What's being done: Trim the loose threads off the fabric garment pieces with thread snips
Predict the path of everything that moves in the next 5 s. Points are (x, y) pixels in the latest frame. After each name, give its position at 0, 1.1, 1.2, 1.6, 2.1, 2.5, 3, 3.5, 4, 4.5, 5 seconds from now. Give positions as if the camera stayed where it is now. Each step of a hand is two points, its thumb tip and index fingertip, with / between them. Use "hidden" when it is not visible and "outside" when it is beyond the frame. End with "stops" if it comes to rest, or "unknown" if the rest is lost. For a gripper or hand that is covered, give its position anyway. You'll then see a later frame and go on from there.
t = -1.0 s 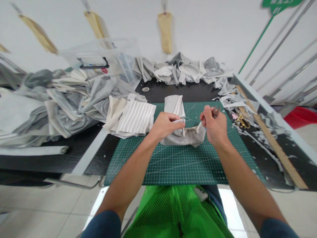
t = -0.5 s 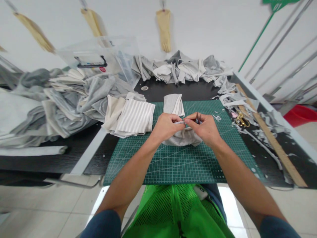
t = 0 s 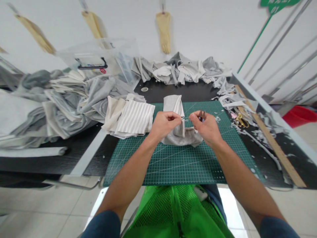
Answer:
thread snips: (202, 116) (211, 115) (213, 112) (211, 112) (198, 113) (199, 120) (194, 127) (199, 115) (190, 121) stops
left hand: (181, 122)/(182, 122) (179, 119)/(181, 121) (180, 122)/(182, 123) (183, 124)/(183, 126) (180, 120)/(181, 120) (181, 121)/(182, 121) (180, 117)/(175, 119) (181, 117)/(175, 118) (178, 118)/(174, 115) (178, 118)/(175, 117) (180, 120)/(177, 119)
right hand: (191, 115)/(191, 120) (199, 113)/(197, 119) (202, 108)/(201, 116) (199, 109)/(199, 115) (192, 115)/(190, 109) (186, 120)/(187, 122) (181, 132)/(183, 128) (192, 114)/(189, 114) (184, 124)/(183, 118) (183, 124)/(182, 123) (184, 123)/(182, 123)

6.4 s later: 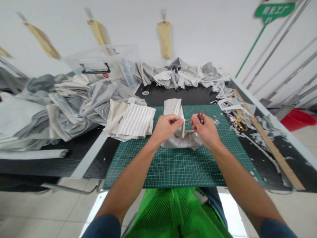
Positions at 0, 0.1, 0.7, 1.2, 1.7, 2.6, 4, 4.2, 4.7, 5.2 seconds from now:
thread snips: (201, 118) (204, 118) (200, 120) (204, 118) (202, 116) (188, 125) stops
right hand: (193, 115)/(192, 122) (196, 113)/(195, 122) (188, 122)/(189, 124) (198, 113)/(197, 124) (194, 115)/(194, 115) (185, 125)/(186, 135) (186, 127)/(182, 123) (185, 127)/(183, 123) (186, 126)/(184, 124) (186, 127)/(184, 128)

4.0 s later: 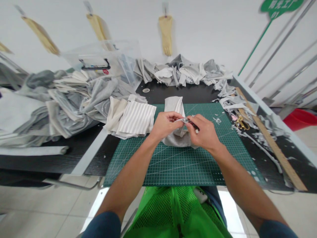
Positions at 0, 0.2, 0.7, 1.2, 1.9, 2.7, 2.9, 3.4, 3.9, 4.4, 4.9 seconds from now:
gray fabric piece: (179, 138) (179, 138) (180, 138) (180, 139) (180, 138) (182, 139) (184, 138) (184, 138) (182, 138) (191, 127) (184, 126)
thread snips: (192, 123) (191, 122) (191, 122) (191, 124) (192, 123) (201, 119) (208, 113) (209, 116) (197, 121) (216, 111) (216, 110)
left hand: (185, 123)/(184, 119) (184, 123)/(184, 121) (184, 123)/(184, 123) (183, 125)/(184, 124) (184, 125)/(184, 124) (183, 125)/(183, 125) (183, 123)/(182, 122) (181, 123)/(180, 115) (186, 122)/(182, 114) (178, 132)/(173, 130) (171, 108)/(168, 108)
right hand: (188, 125)/(184, 121) (187, 125)/(184, 121) (187, 124)/(185, 123) (188, 125)/(185, 127) (190, 124)/(186, 126) (195, 118)/(194, 122) (204, 111)/(201, 116) (206, 118)/(203, 118) (183, 125)/(188, 125) (208, 107)/(210, 114) (208, 106)/(208, 113)

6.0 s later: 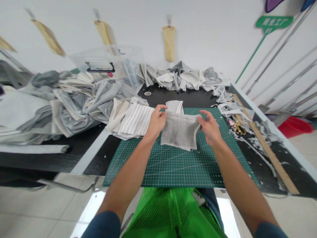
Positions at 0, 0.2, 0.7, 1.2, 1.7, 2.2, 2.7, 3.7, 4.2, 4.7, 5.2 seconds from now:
gray fabric piece: (180, 131) (180, 128) (176, 131) (159, 122) (140, 119) (135, 118) (135, 118) (137, 122) stops
light gray fabric piece: (174, 107) (174, 107) (174, 107) (174, 107) (174, 107) (174, 107) (174, 107) (176, 111) (175, 114) (172, 114) (171, 117)
thread snips: (206, 120) (205, 119) (200, 123) (173, 107) (153, 109) (161, 118) (162, 124) (192, 127) (193, 131) (193, 122) (195, 122)
left hand: (167, 114)/(168, 110) (168, 119)/(171, 111) (165, 116)/(166, 119) (147, 123)/(153, 118) (136, 125)/(134, 120) (150, 125)/(152, 118) (149, 124)/(150, 117) (172, 121)/(176, 118) (172, 120)/(174, 117) (169, 126)/(173, 124) (168, 129)/(175, 126)
right hand: (198, 117)/(198, 113) (196, 119)/(196, 114) (194, 127)/(194, 125) (166, 109)/(169, 108) (151, 112)/(151, 112) (161, 119)/(161, 122) (162, 125)/(163, 127) (187, 128)/(185, 126) (189, 140)/(186, 139) (190, 124)/(188, 120) (194, 125)/(190, 120)

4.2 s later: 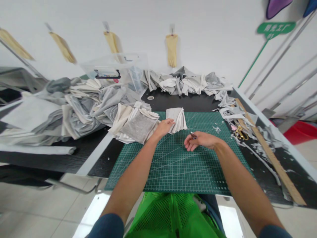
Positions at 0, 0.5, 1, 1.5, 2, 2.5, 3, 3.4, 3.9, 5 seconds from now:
light gray fabric piece: (176, 119) (173, 119) (172, 122) (178, 141) (180, 145) (179, 134) (183, 137) (181, 136) (179, 137) (180, 139)
thread snips: (193, 136) (194, 126) (196, 127) (187, 132) (187, 130) (197, 130) stops
left hand: (173, 124)/(175, 121) (170, 130)/(175, 128) (170, 133)/(176, 130) (174, 129)/(178, 126) (174, 131)/(175, 131) (165, 124)/(164, 121) (182, 137)/(180, 135) (182, 123)/(174, 132) (180, 128)/(178, 120) (183, 125)/(180, 125)
right hand: (190, 144)/(186, 144) (191, 128)/(189, 124) (195, 129)/(191, 124) (182, 136)/(185, 136) (181, 134)/(182, 128) (187, 137)/(187, 129) (186, 133)/(186, 128) (188, 129)/(189, 131) (187, 131)/(187, 133) (186, 128)/(185, 125)

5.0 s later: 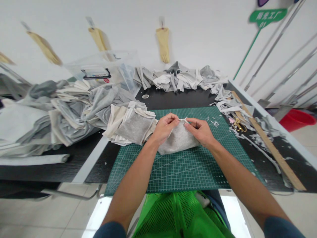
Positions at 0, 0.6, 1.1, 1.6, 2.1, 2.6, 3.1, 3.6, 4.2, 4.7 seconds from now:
left hand: (181, 122)/(178, 122) (185, 128)/(181, 125) (181, 122)/(181, 121) (181, 122)/(181, 123) (183, 124)/(184, 123) (184, 125)/(185, 123) (184, 125)/(185, 123) (184, 125)/(185, 123) (185, 125)/(185, 125) (186, 127)/(187, 127)
right hand: (184, 125)/(183, 122) (185, 125)/(184, 126) (189, 123)/(188, 119) (188, 123)/(183, 118) (184, 127)/(181, 120) (184, 127)/(181, 124) (184, 126)/(182, 127) (185, 126)/(182, 127) (188, 123)/(186, 121) (189, 121)/(190, 124)

